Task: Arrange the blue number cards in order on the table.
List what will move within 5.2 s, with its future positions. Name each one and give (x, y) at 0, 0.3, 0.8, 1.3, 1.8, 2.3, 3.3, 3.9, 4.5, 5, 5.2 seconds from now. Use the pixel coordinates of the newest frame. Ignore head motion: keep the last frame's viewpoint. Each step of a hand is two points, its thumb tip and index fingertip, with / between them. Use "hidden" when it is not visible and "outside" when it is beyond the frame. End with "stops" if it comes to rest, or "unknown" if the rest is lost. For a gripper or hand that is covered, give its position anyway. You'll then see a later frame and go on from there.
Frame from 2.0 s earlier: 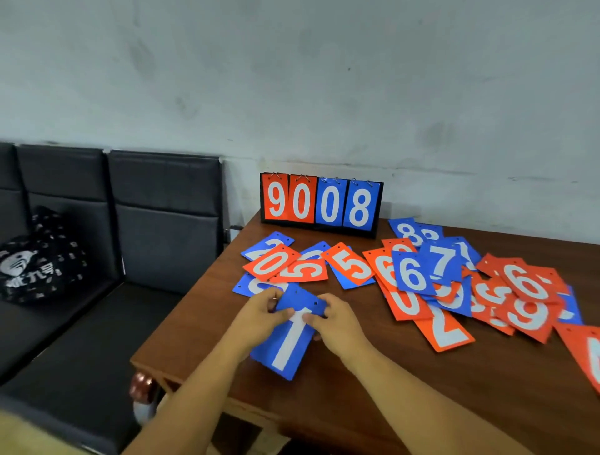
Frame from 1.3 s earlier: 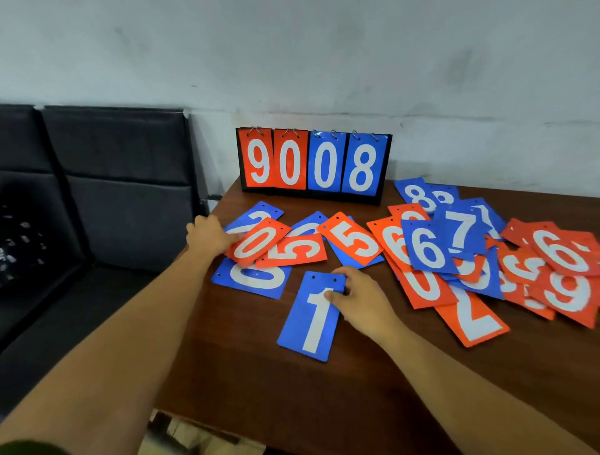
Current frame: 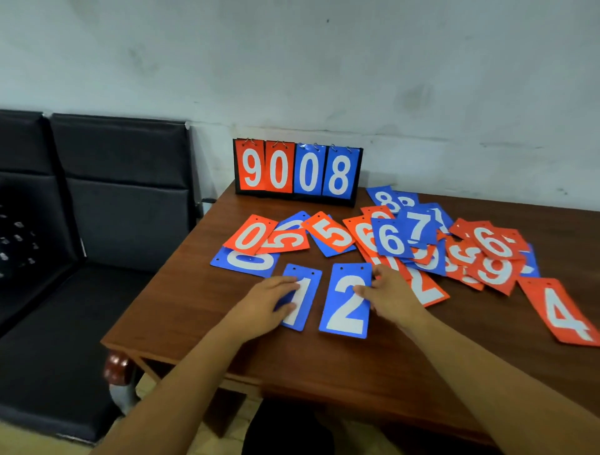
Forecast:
blue 2 card: (346, 299) (343, 310) stops
blue 6 card: (391, 238) (391, 238) (391, 238) (389, 239) (364, 222) (311, 249) (330, 257) (429, 308) (419, 363) (414, 357) (394, 322)
red 6 card: (364, 235) (364, 235) (364, 235) (364, 235) (364, 235) (364, 236) (365, 253) (393, 289) (389, 286) (456, 343) (433, 363)
left hand: (294, 301)/(301, 280) (290, 301)/(293, 277) (315, 248)/(315, 239) (348, 248)/(347, 234) (357, 225)/(350, 221) (305, 249)/(299, 242) (328, 259)/(318, 245) (377, 294)/(373, 280) (380, 294)/(373, 280) (418, 344)/(409, 310) (398, 315)/(395, 289)
right hand: (353, 283)/(364, 277) (349, 295)/(364, 284) (390, 251)/(401, 241) (385, 252)/(412, 241) (375, 232)/(377, 235) (365, 247)/(388, 232) (376, 255)/(377, 256) (426, 303)/(428, 299) (427, 318)/(443, 338) (467, 331)/(474, 320) (447, 354)/(452, 334)

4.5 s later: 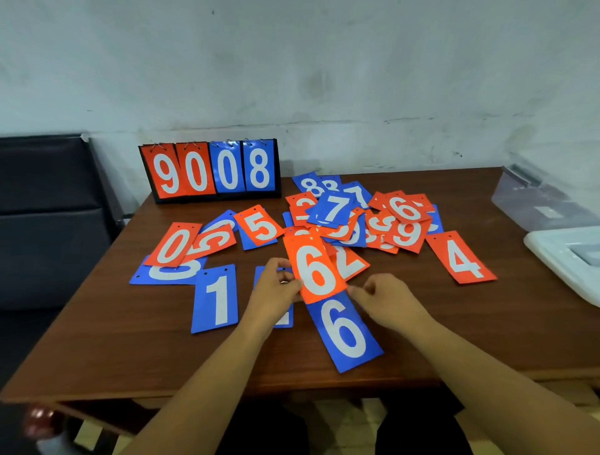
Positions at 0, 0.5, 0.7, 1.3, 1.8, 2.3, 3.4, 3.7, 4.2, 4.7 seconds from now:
blue 6 card: (344, 331) (342, 327) (323, 299) (319, 277) stops
red 6 card: (314, 266) (380, 305) (362, 328) (329, 344) (336, 345) stops
red 5 card: (259, 225) (259, 225) (259, 225) (259, 225) (252, 214) (260, 218) (272, 196) (289, 190) (288, 201) (265, 309)
red 5 card: (211, 241) (211, 241) (211, 241) (211, 241) (211, 241) (211, 241) (235, 244) (231, 237) (230, 218) (241, 308)
left hand: (302, 276)/(295, 264) (342, 314)/(332, 285) (323, 291)/(320, 268) (311, 262)/(314, 251) (278, 225)/(270, 212) (261, 228)/(256, 209) (241, 242)/(239, 225) (239, 223)/(231, 218) (210, 190)/(205, 176) (255, 268)/(258, 271)
right hand: (344, 288)/(361, 303) (380, 292)/(388, 281) (365, 316)/(371, 298) (330, 309)/(341, 286) (314, 225)/(328, 205) (328, 213)/(326, 203) (275, 209)/(284, 203) (298, 201)/(303, 199) (303, 212)/(306, 210) (288, 291)/(293, 288)

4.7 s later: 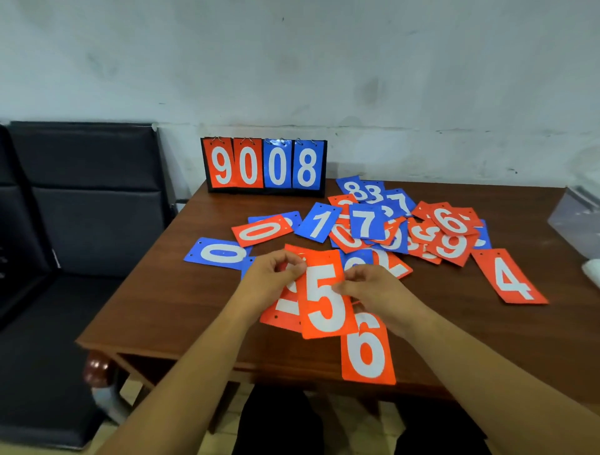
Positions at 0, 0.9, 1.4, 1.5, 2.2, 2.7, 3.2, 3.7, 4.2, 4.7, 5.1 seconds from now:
blue 1 card: (247, 267) (247, 267) (247, 267) (247, 267) (261, 279) (265, 268) (265, 255) stops
blue 2 card: (314, 289) (314, 289) (314, 289) (314, 289) (314, 289) (306, 277) (301, 269) stops
red 5 card: (325, 294) (297, 348) (276, 346) (276, 346) (276, 346) (276, 346) hidden hidden hidden hidden hidden
red 5 card: (286, 296) (263, 288) (294, 272) (302, 274) (311, 342) (317, 347) stops
red 0 card: (262, 230) (262, 230) (262, 230) (262, 230) (262, 230) (262, 230) (263, 227) (227, 210) (204, 213) (172, 243) (172, 261)
blue 0 card: (284, 219) (284, 219) (284, 219) (284, 219) (284, 219) (284, 219) (284, 219) (271, 227) (264, 184) (244, 304) (219, 302)
left hand: (305, 259)/(306, 262) (255, 263)/(238, 247) (268, 277)/(262, 265) (282, 288)/(283, 281) (266, 294)/(267, 270) (267, 282)/(269, 264) (258, 236)/(246, 218) (215, 213)/(211, 217) (199, 222)/(194, 215) (166, 253)/(152, 241) (165, 272)/(156, 261)
right hand: (333, 285)/(338, 283) (305, 317)/(320, 283) (316, 253)/(321, 250) (322, 238)/(331, 236) (316, 316)/(318, 296) (307, 279)/(310, 265) (303, 227)/(309, 217) (283, 226)/(291, 207) (279, 181)/(282, 178) (243, 271)/(247, 265) (224, 251)/(231, 251)

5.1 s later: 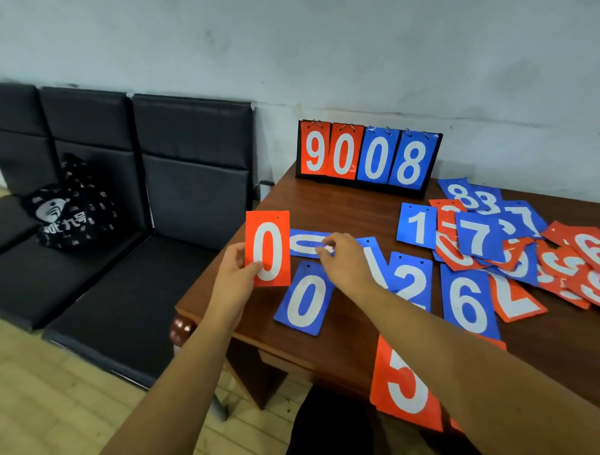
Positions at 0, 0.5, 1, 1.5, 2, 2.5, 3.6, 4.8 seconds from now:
blue 0 card: (309, 244) (309, 244) (309, 244) (252, 231) (251, 237) (251, 237) (295, 227) (298, 232)
red 0 card: (268, 248) (367, 252) (369, 259) (324, 241) (277, 283) (251, 306) (269, 300) (269, 300)
blue 0 card: (306, 297) (306, 297) (296, 245) (287, 254) (283, 238) (291, 272) (305, 213) (305, 213)
left hand: (260, 257)/(253, 244) (312, 293)/(286, 273) (299, 232)/(295, 220) (282, 245)/(272, 231) (275, 261)/(271, 252) (255, 282)/(245, 258) (282, 209)/(279, 203) (332, 221)/(324, 209)
right hand: (318, 245)/(322, 245) (375, 244)/(374, 238) (375, 249)/(380, 238) (322, 232)/(319, 229) (292, 258)/(297, 259) (298, 264)/(289, 249) (332, 232)/(331, 226) (370, 229)/(368, 228)

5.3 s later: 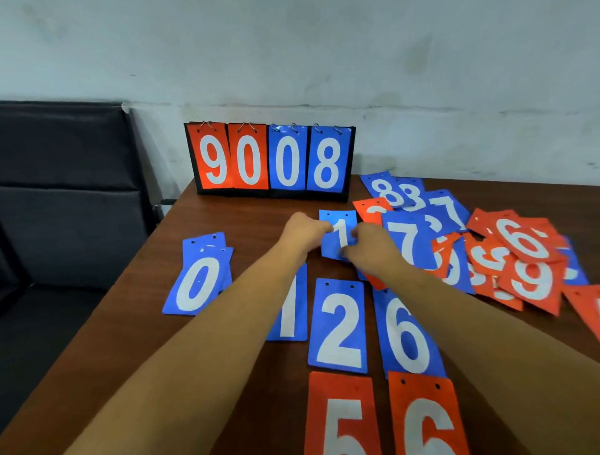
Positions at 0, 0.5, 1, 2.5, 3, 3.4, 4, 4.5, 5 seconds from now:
blue 6 card: (408, 335) (408, 335) (408, 335) (435, 340) (437, 344) (425, 341) (420, 349) stops
blue 1 card: (337, 235) (302, 227) (282, 284) (273, 290) stops
blue 7 card: (410, 240) (405, 234) (402, 234) (572, 382) outside stops
red 2 card: (450, 314) (450, 314) (450, 314) (450, 314) (450, 317) (470, 315) (355, 272) (300, 273) (253, 378)
blue 3 card: hidden hidden hidden (408, 249) (408, 249) (408, 249) (406, 248) (399, 234) (379, 273)
left hand: (333, 229)/(324, 231) (288, 234)/(288, 216) (259, 290)/(278, 261) (430, 336)/(431, 305) (422, 328)/(424, 303) (411, 333)/(408, 308) (347, 266)/(331, 254) (291, 265)/(280, 248) (256, 353)/(242, 326)
right hand: (342, 246)/(352, 237) (377, 257)/(417, 242) (397, 252)/(430, 214) (467, 357)/(461, 319) (449, 312)/(470, 290) (491, 302)/(489, 293) (416, 256)/(427, 263) (410, 238)/(418, 242) (397, 274)/(407, 268)

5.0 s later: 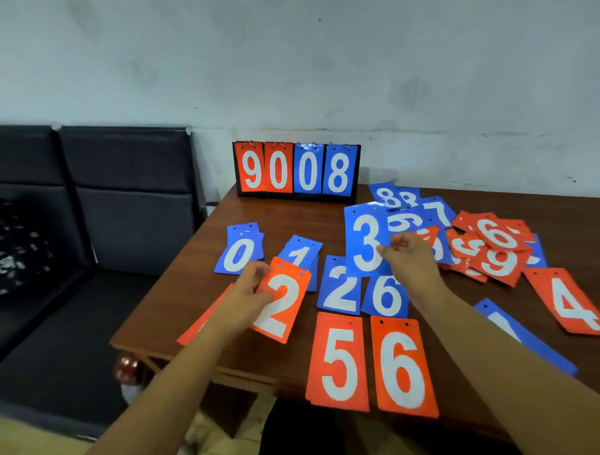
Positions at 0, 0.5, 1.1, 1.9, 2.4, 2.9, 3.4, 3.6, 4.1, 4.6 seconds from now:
blue 6 card: (386, 295) (386, 295) (386, 295) (386, 295) (423, 281) (422, 287) stops
red 6 card: (403, 366) (403, 366) (403, 366) (403, 366) (403, 366) (422, 362) (441, 361) stops
red 5 card: (338, 361) (338, 361) (338, 361) (338, 361) (338, 361) (334, 359) (325, 362) stops
red 2 card: (279, 299) (275, 334) stops
blue 3 card: (367, 240) (336, 302) (344, 293) (378, 285) (378, 291) stops
red 0 card: (374, 246) (374, 246) (374, 246) (374, 246) (374, 246) (374, 246) (374, 246) (379, 248) (360, 239) (351, 224)
left hand: (281, 288)/(273, 270) (291, 305)/(285, 295) (316, 287)/(312, 278) (329, 288)/(333, 270) (331, 286)/(337, 272) (351, 355)/(352, 328) (373, 258)/(369, 253) (372, 235)/(365, 229) (344, 216)/(343, 207) (340, 193)/(342, 189)
right hand: (380, 241)/(389, 240) (344, 303)/(355, 302) (361, 288)/(366, 297) (395, 277)/(403, 286) (393, 290)/(405, 279) (399, 371)/(404, 328) (422, 263)/(430, 249) (418, 237)/(429, 233) (394, 227)/(417, 216) (403, 225)/(428, 216)

